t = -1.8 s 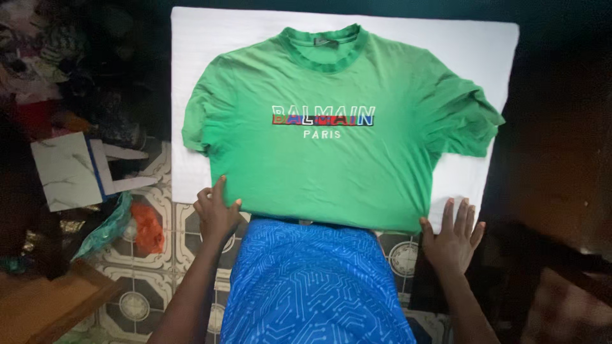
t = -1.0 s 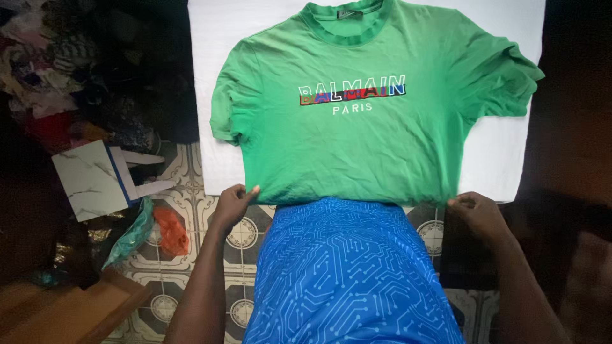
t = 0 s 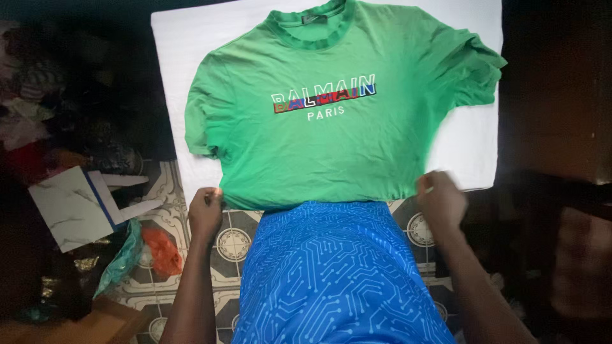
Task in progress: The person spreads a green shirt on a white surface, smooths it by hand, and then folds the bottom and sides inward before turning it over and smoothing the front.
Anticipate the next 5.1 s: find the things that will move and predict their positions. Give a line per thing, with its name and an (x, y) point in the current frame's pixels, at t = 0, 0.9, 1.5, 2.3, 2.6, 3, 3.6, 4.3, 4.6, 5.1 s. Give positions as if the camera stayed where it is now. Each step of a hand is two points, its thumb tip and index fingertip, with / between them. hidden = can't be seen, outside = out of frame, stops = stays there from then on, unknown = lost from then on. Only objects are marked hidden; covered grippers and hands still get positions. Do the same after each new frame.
green Balmain T-shirt: (328, 131) (320, 127) (319, 118) (325, 60) (326, 84) (321, 71) (328, 78) (321, 74) stops
left hand: (221, 189)/(217, 192) (213, 154)/(218, 162) (202, 122)/(213, 121) (160, 18)/(147, 9) (229, 147)/(218, 158) (231, 182)/(228, 186) (227, 190)/(221, 190) (277, 203)/(272, 192) (269, 198)/(270, 198) (269, 207)/(267, 202)
right hand: (419, 183)/(424, 181) (420, 122)/(420, 117) (440, 82)/(444, 76) outside (429, 137)/(445, 139) (426, 166)/(435, 167) (426, 187)/(440, 179) (378, 197)/(383, 187) (378, 193)/(377, 189) (375, 195)/(375, 191)

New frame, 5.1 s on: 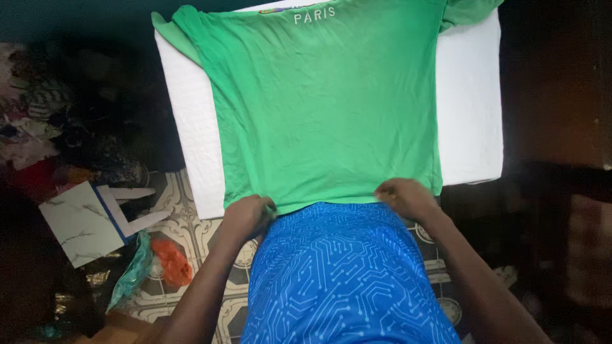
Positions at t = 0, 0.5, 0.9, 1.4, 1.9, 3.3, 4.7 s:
green Balmain T-shirt: (322, 85) (325, 86) (321, 85) (328, 99) (328, 99) (328, 99) (356, 85)
left hand: (271, 214)/(270, 209) (234, 174)/(227, 181) (228, 175)/(219, 178) (319, 128)/(308, 111) (358, 97)/(339, 71) (348, 95)/(335, 68) (228, 55)/(226, 63)
right hand: (379, 199)/(379, 195) (438, 173)/(447, 175) (436, 179)/(447, 177) (389, 128)/(401, 110) (435, 90)/(469, 67) (394, 103)/(415, 79) (357, 106)/(374, 82)

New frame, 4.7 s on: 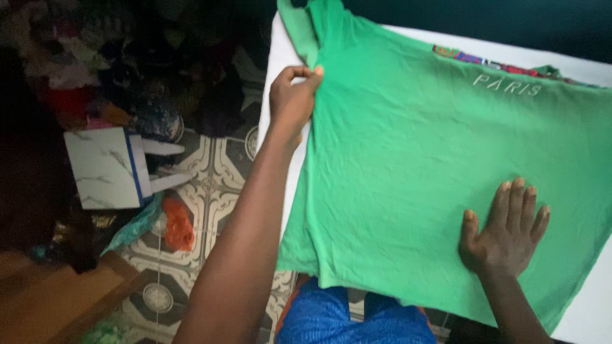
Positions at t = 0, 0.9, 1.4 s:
left hand: (321, 74)/(314, 81) (300, 207)/(290, 207) (301, 222)/(285, 224)

